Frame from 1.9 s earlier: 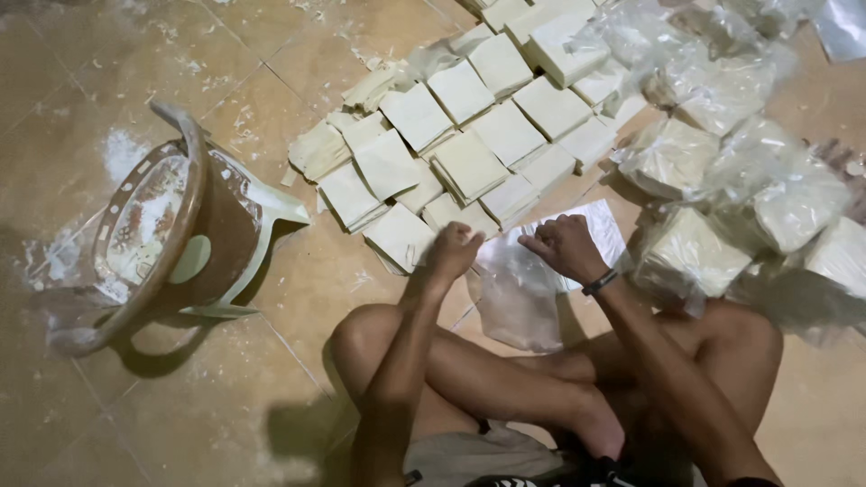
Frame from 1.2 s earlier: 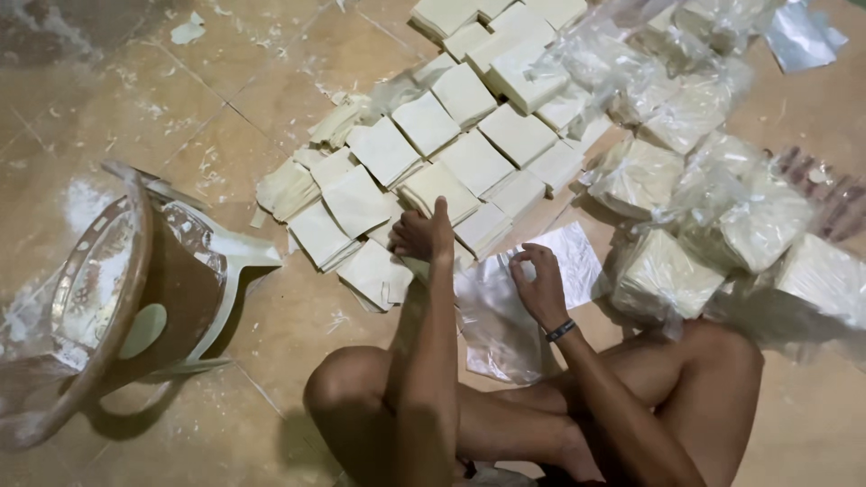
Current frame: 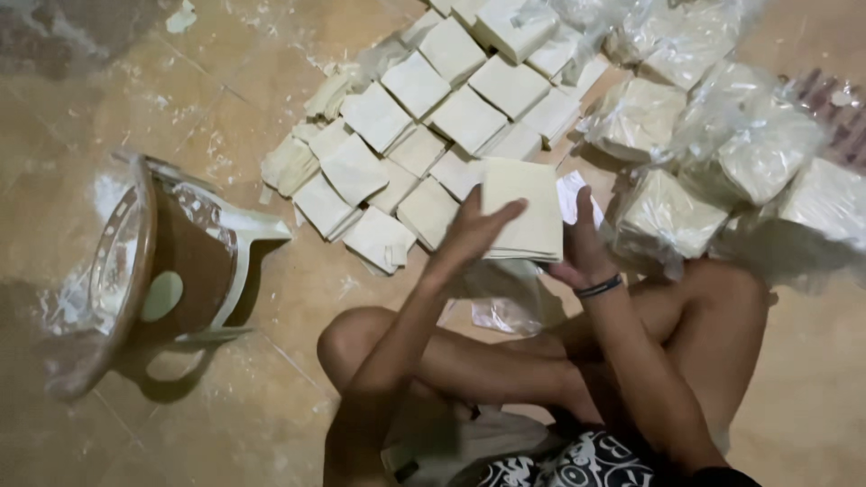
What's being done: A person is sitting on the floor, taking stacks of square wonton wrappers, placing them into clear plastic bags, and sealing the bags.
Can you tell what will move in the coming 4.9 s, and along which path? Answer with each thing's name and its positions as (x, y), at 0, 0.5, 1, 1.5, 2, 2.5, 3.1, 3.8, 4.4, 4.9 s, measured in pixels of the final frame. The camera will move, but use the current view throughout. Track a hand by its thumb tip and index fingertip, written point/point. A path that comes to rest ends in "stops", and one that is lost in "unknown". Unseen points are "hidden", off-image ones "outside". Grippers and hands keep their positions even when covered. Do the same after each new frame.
stack of square wonton wrappers: (521, 210) (577, 257) (569, 268) (565, 301) (561, 289) (585, 290) (594, 270) (574, 275) (589, 280) (587, 289)
clear plastic bag: (506, 300) (506, 300) (506, 300) (506, 300) (506, 300) (506, 300) (506, 300) (506, 300) (511, 296) (511, 281)
left hand: (540, 199)/(511, 188) (485, 227)/(451, 221) (560, 254)/(500, 232) (522, 262)/(528, 265) (564, 291)/(532, 281) (601, 301)/(569, 298) (601, 248)/(571, 226) (578, 252)/(541, 236) (480, 228)/(465, 236) (473, 240)/(458, 245)
right hand: (590, 179)/(514, 193) (574, 246)/(570, 246) (548, 261)/(544, 252) (541, 300)/(543, 273) (557, 293)/(561, 265) (591, 317)/(591, 271) (595, 252)/(573, 250) (577, 246)/(567, 238) (584, 270)/(573, 269) (596, 271)/(578, 294)

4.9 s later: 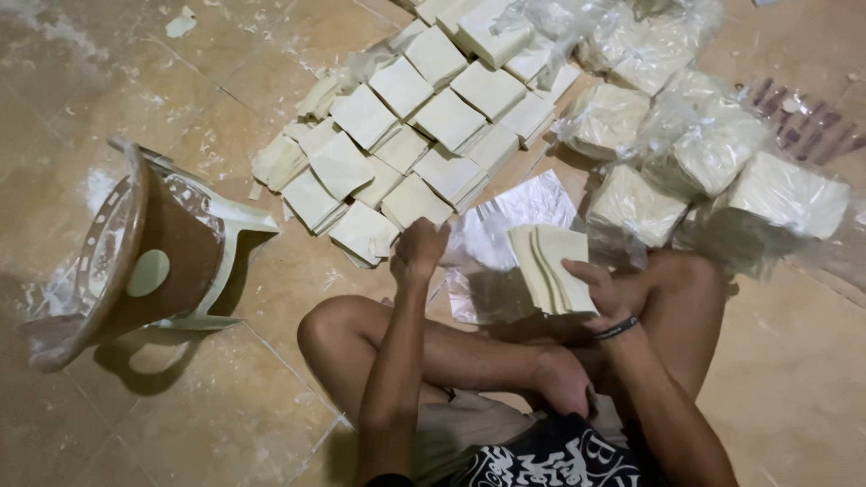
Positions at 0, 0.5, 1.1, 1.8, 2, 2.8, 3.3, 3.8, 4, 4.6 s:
stack of square wonton wrappers: (553, 269) (553, 256) (538, 267) (539, 254) (540, 252) (534, 251) (541, 235) (506, 228) (504, 238) (510, 246)
clear plastic bag: (484, 264) (526, 245) (497, 245) (505, 248) (501, 253) (545, 259) (533, 259) (501, 246) (502, 247) (512, 261)
left hand: (452, 230)/(439, 236) (495, 228)/(497, 222) (478, 282)/(484, 268) (550, 319)/(540, 317) (536, 276)/(515, 272) (576, 312)/(535, 288) (547, 341)/(534, 343) (530, 329)/(519, 327) (510, 312)/(505, 310) (514, 269)/(513, 268)
right hand: (563, 253)/(547, 276) (556, 245)/(528, 258) (532, 245)/(514, 259) (539, 246)/(547, 239) (528, 269)/(541, 248) (521, 279)/(528, 258) (526, 242)/(517, 234) (526, 208)/(494, 210) (521, 292)/(522, 283) (532, 296)/(541, 276)

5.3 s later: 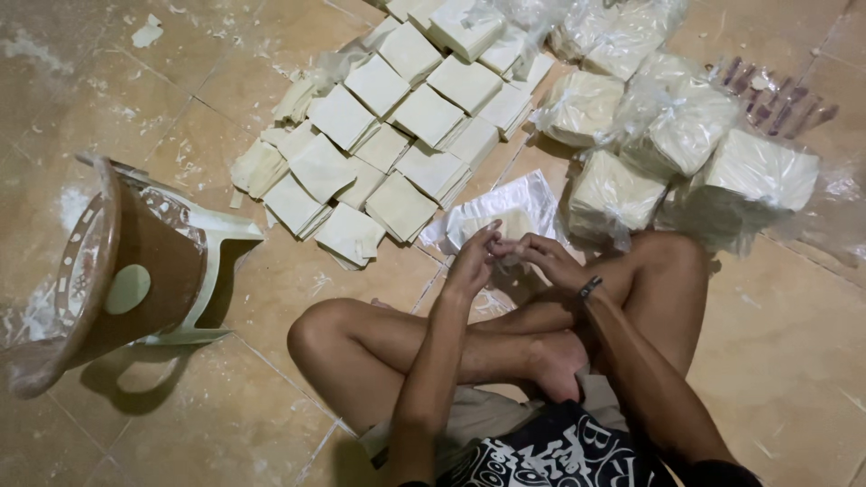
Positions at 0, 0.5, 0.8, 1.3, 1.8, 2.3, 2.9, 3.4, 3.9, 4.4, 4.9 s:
left hand: (497, 228)/(503, 216) (483, 228)/(489, 213) (483, 232)/(478, 228) (520, 247)/(522, 238) (507, 226)/(512, 237) (506, 236)/(507, 240) (498, 244)/(499, 245) (489, 280)/(484, 286) (499, 255)/(504, 260) (507, 247)/(515, 241) (509, 238)/(515, 244)
right hand: (507, 247)/(511, 259) (511, 239)/(502, 220) (511, 233)/(510, 228) (501, 232)/(503, 229) (511, 228)/(514, 229) (502, 258)/(504, 253) (507, 244)/(506, 240) (527, 226)/(531, 228) (538, 231)/(537, 238) (502, 250)/(506, 248) (510, 243)/(506, 237)

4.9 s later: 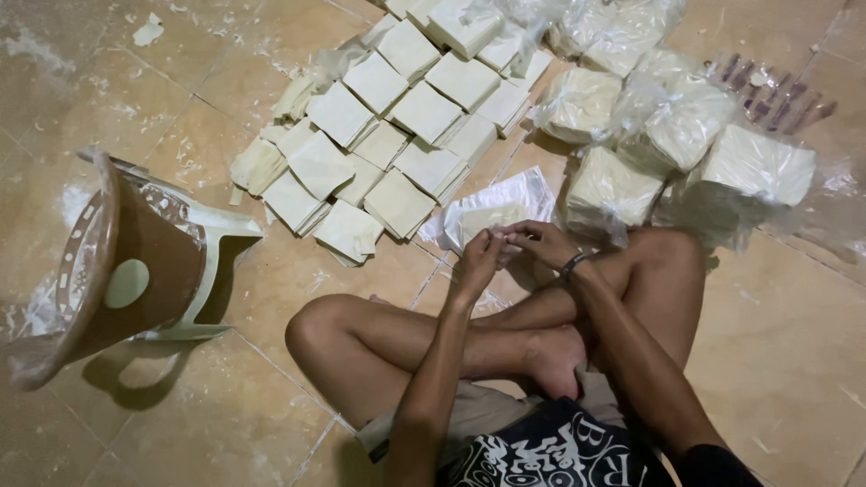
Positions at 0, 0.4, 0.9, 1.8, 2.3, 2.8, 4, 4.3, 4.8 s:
left hand: (507, 231)/(514, 237) (507, 238)/(513, 235) (500, 234)/(507, 236) (495, 237)/(506, 240) (506, 248)/(511, 246) (524, 280)/(507, 248) (507, 255)/(500, 258) stops
right hand: (509, 237)/(506, 230) (508, 237)/(509, 236) (508, 231)/(509, 233) (510, 247)/(512, 244) stops

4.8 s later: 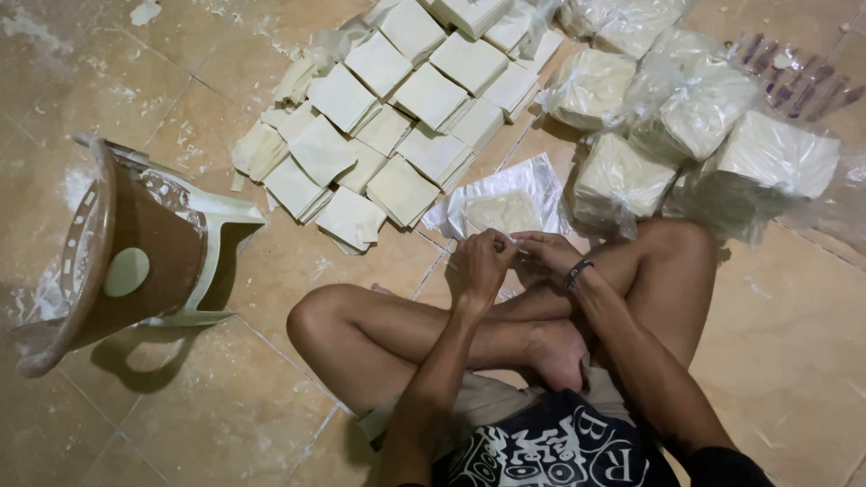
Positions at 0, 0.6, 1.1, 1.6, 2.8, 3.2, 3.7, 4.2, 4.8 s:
stack of square wonton wrappers: (501, 216) (498, 218) (497, 222) (495, 220) (511, 216) (595, 74) (602, 85) stops
clear plastic bag: (501, 221) (498, 223) (497, 224) (495, 221) (511, 218) (595, 75) (600, 85) stops
clear plastic bag: (507, 184) (507, 184) (507, 184) (507, 184) (507, 184) (507, 184) (495, 197) (494, 207) (494, 229)
left hand: (511, 242)/(506, 246) (505, 245)/(498, 250) (494, 254)/(487, 253) (485, 232)/(466, 233) (500, 195)/(481, 194) (487, 210)/(481, 207) (488, 238)/(488, 229) (488, 249)/(485, 233) (489, 242)/(477, 224)
right hand: (517, 244)/(513, 236) (520, 240)/(516, 238) (535, 239)/(536, 225) (507, 215)/(528, 218) (514, 211)/(521, 200) (603, 82)/(598, 92) (589, 108)/(580, 119) (533, 226)/(533, 220) (521, 215)/(520, 216)

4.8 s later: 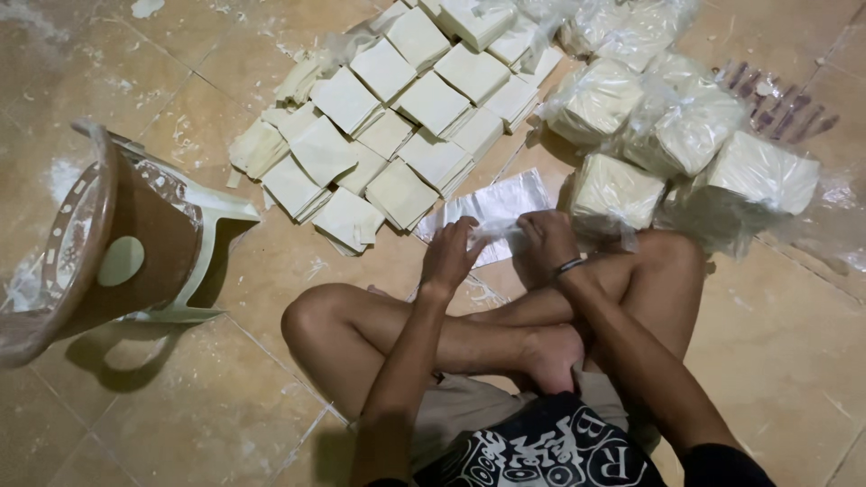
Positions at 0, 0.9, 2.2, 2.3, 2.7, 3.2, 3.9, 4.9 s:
clear plastic bag: (494, 229) (492, 235) (492, 232) (498, 236) (492, 235) (470, 220) (488, 221) (506, 250)
left hand: (487, 243)/(475, 225) (451, 225)/(440, 210) (475, 231)/(475, 226) (496, 238)/(490, 229) (475, 230)/(470, 226) (434, 212)/(435, 208) (475, 273)/(458, 245) (492, 227)/(481, 202)
right hand: (518, 219)/(517, 220) (526, 206)/(523, 196) (517, 220)/(524, 204) (512, 220)/(523, 205) (514, 218)/(525, 207) (507, 199)/(503, 199) (531, 192)/(532, 184) (520, 219)/(530, 197)

